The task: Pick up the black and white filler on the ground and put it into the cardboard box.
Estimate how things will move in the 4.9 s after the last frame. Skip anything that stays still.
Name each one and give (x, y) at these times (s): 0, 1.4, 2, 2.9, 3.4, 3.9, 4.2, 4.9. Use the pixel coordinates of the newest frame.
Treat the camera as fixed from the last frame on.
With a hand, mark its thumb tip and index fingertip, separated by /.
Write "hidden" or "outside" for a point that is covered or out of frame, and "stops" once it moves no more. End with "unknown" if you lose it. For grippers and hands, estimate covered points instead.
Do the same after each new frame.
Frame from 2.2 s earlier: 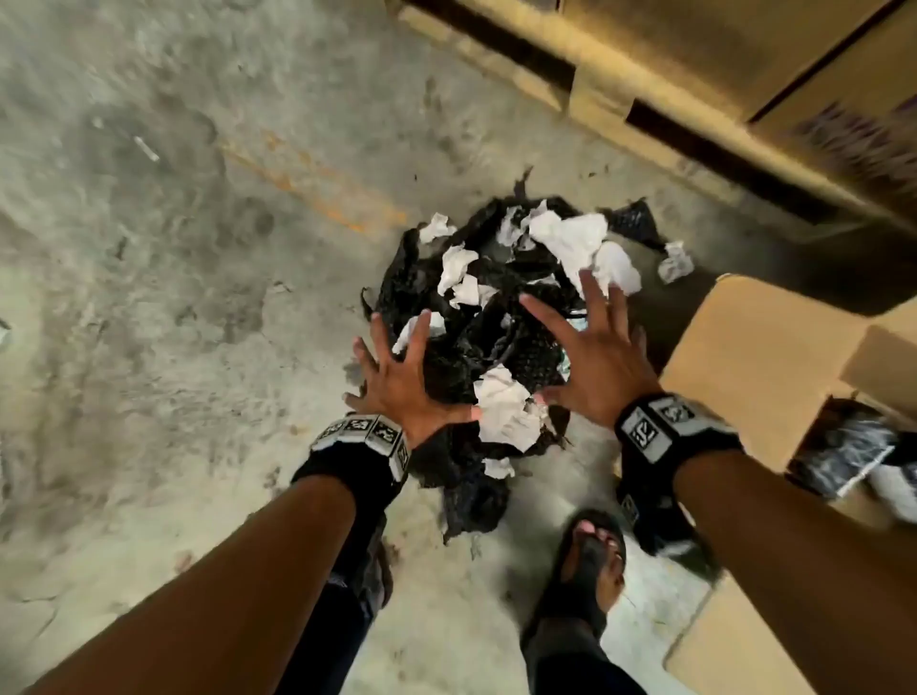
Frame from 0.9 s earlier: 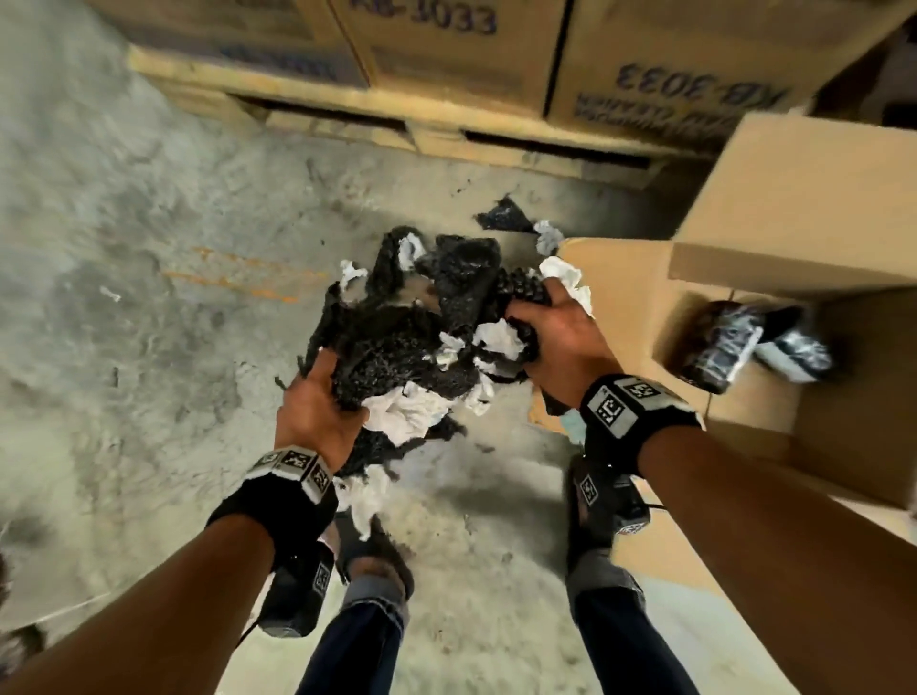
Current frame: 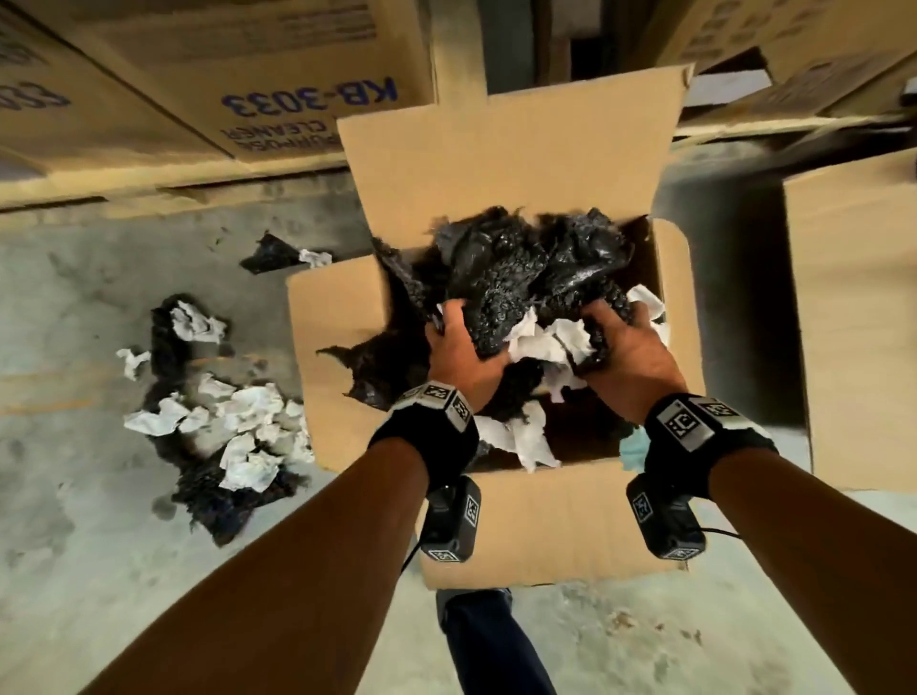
large bundle of black and white filler: (523, 294) (500, 343) stops
handful of black wrap and white paper: (229, 487) (229, 487) (229, 487) (249, 468) (205, 488) (220, 452) (227, 447) (317, 356)
handful of crumpled white paper: (261, 410) (261, 410) (261, 410) (263, 413) (269, 424) (264, 461) (263, 455) (422, 362)
left hand: (512, 348)/(471, 304) (161, 533)/(138, 477) (177, 531)/(128, 489) (244, 465)/(233, 447) (198, 478)/(206, 476) (232, 445)/(211, 410) (231, 444)/(223, 430) (327, 336)/(314, 332)
right hand: (575, 375)/(578, 313) (264, 444)/(267, 378) (237, 507)/(169, 448) (273, 435)/(265, 419) (249, 440)/(267, 421) (253, 471)/(256, 442) (258, 461)/(262, 447) (405, 349)/(423, 342)

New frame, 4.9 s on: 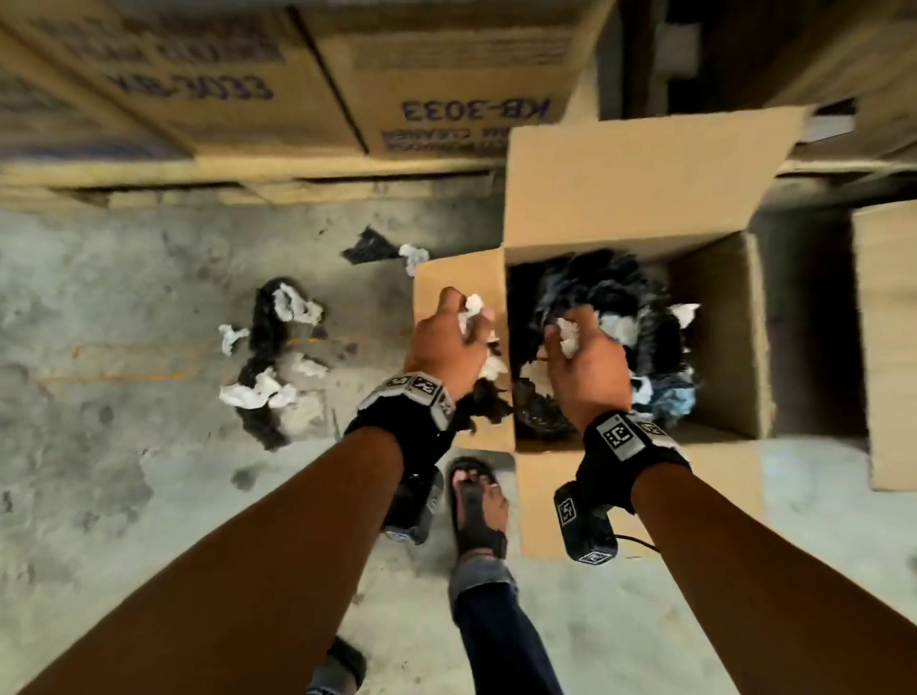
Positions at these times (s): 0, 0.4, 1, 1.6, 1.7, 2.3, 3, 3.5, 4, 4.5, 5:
handful of black wrap and white paper: (473, 330) (537, 283) hidden hidden hidden hidden hidden hidden hidden hidden hidden
handful of crumpled white paper: (562, 341) (668, 299) hidden hidden hidden hidden hidden hidden hidden hidden hidden
black wrap strip with white paper: (258, 397) (258, 397) (258, 397) (258, 397) (258, 397) (258, 397) (258, 397) (264, 387) (231, 337) (240, 340) (241, 344)
black wrap clump with white paper: (287, 307) (287, 307) (287, 307) (287, 307) (287, 307) (287, 307) (287, 307) (306, 338) (325, 318) (409, 259) (371, 261)
left hand: (489, 311)/(469, 309) (568, 297)/(556, 270) (569, 360)/(576, 350) (377, 394)/(364, 381) (302, 418)/(289, 401) (138, 535)/(99, 499) (279, 397)/(238, 372) (271, 398)/(260, 381) (232, 332)/(197, 309) (246, 335)/(238, 341) (248, 341)/(242, 344)
right hand: (550, 329)/(560, 325) (652, 289)/(663, 283) (689, 272)/(649, 294) (507, 360)/(502, 360) (446, 378)/(439, 376) (206, 482)/(203, 434) (308, 382)/(240, 338) (306, 345)/(299, 334) (310, 324)/(318, 321) (393, 268)/(425, 242) (367, 267)/(372, 255)

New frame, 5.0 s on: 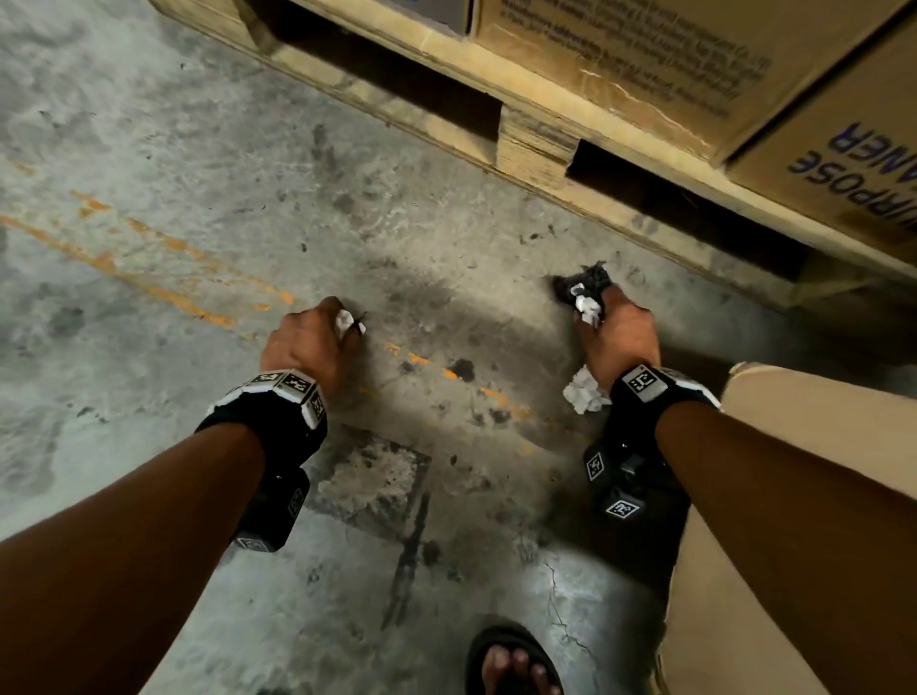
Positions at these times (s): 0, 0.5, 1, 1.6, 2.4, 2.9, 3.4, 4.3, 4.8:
black wrap strip with white paper: (347, 324) (192, 552) outside outside outside outside hidden hidden hidden
black wrap clump with white paper: (587, 308) (532, 446) outside outside outside outside outside hidden hidden
triangular black wrap scrap: (580, 284) (535, 423) (479, 692) (465, 674) outside outside hidden hidden hidden
left hand: (362, 326)/(348, 326) (235, 562)/(202, 556) outside outside outside outside outside outside/(861, 536) outside
right hand: (589, 313)/(600, 301) (524, 464)/(541, 457) outside outside outside outside outside outside outside

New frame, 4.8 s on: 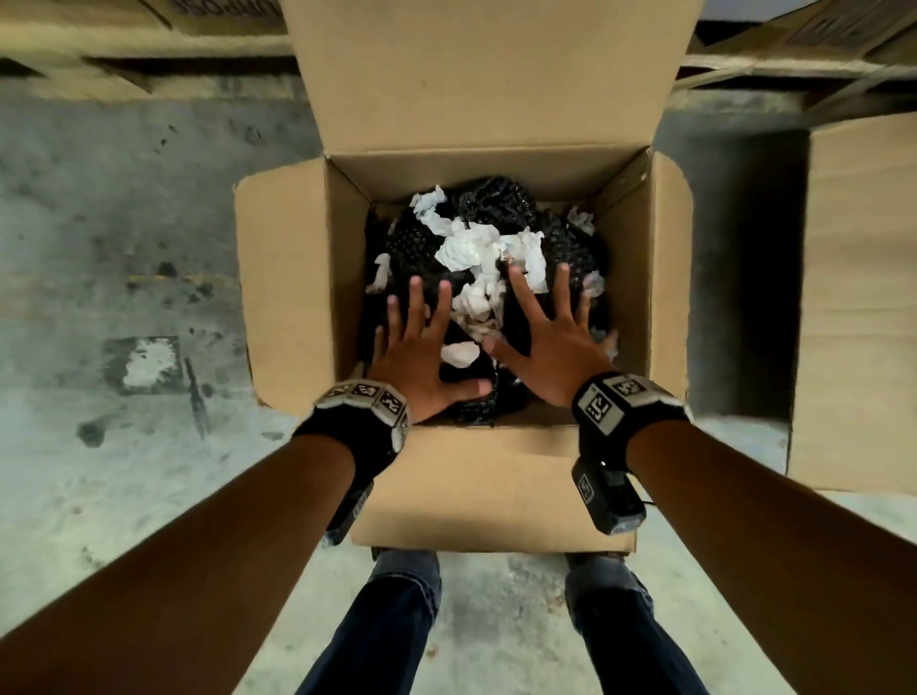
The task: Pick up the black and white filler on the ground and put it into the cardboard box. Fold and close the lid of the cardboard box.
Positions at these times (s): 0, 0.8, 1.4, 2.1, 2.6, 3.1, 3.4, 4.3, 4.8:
Glodway cardboard box: (484, 294) (484, 294) (459, 286) (596, 288) (496, 294) (490, 292) (479, 292) (461, 285) (489, 292)
left hand: (489, 383)/(445, 284) (506, 358)/(458, 250) (675, 348)/(667, 287) (661, 323)/(639, 261) (566, 387)/(567, 324) (551, 419)/(540, 356) (395, 357)/(364, 293) (168, 301)/(183, 293) (430, 365)/(420, 284)
right hand: (484, 339)/(514, 268) (575, 314)/(569, 282) (678, 306)/(675, 311) (813, 361)/(782, 318) (612, 385)/(613, 319) (596, 381)/(591, 323) (454, 351)/(460, 291) (317, 319)/(341, 270) (542, 345)/(542, 281)

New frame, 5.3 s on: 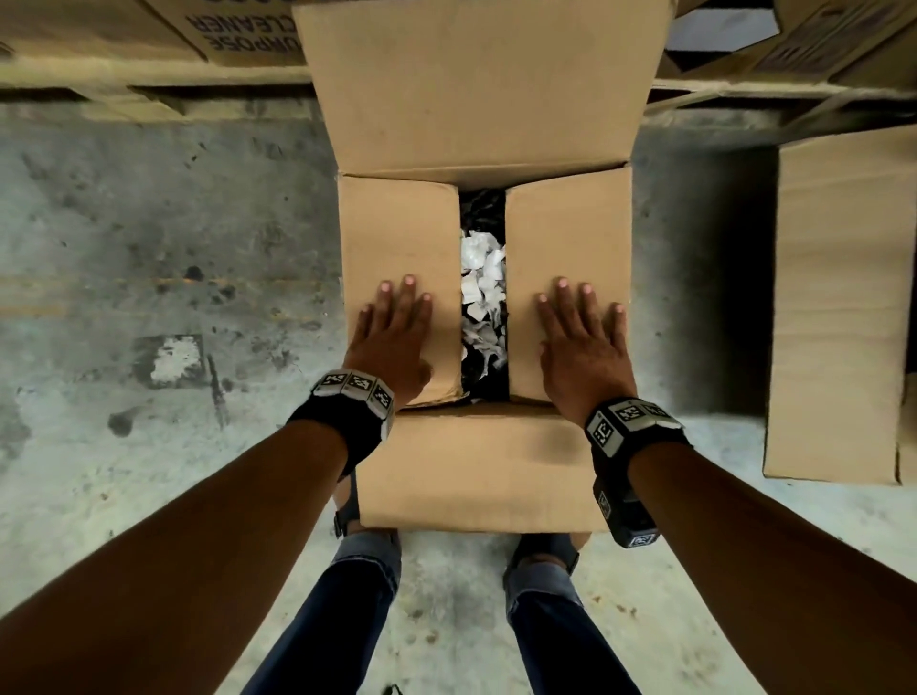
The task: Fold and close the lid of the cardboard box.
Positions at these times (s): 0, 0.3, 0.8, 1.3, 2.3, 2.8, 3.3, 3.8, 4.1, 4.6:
Glodway cardboard box: (487, 294) (487, 303) (483, 321) (487, 339) (489, 303) (488, 292) (489, 285) (481, 277) (488, 289) (487, 289)
left hand: (431, 363)/(428, 292) (441, 392)/(403, 320) (406, 476)/(333, 434) (336, 467)/(325, 444) (447, 373)/(404, 303) (455, 375)/(413, 291) (453, 371)/(413, 285) (448, 371)/(411, 287) (436, 399)/(440, 331) (437, 302)/(419, 248)
right hand: (549, 348)/(547, 292) (542, 378)/(553, 315) (575, 480)/(628, 434) (704, 445)/(640, 455) (563, 425)/(573, 386) (553, 430)/(574, 386) (484, 246)/(511, 188) (463, 91)/(487, 30) (517, 271)/(509, 228) (520, 295)/(541, 242)

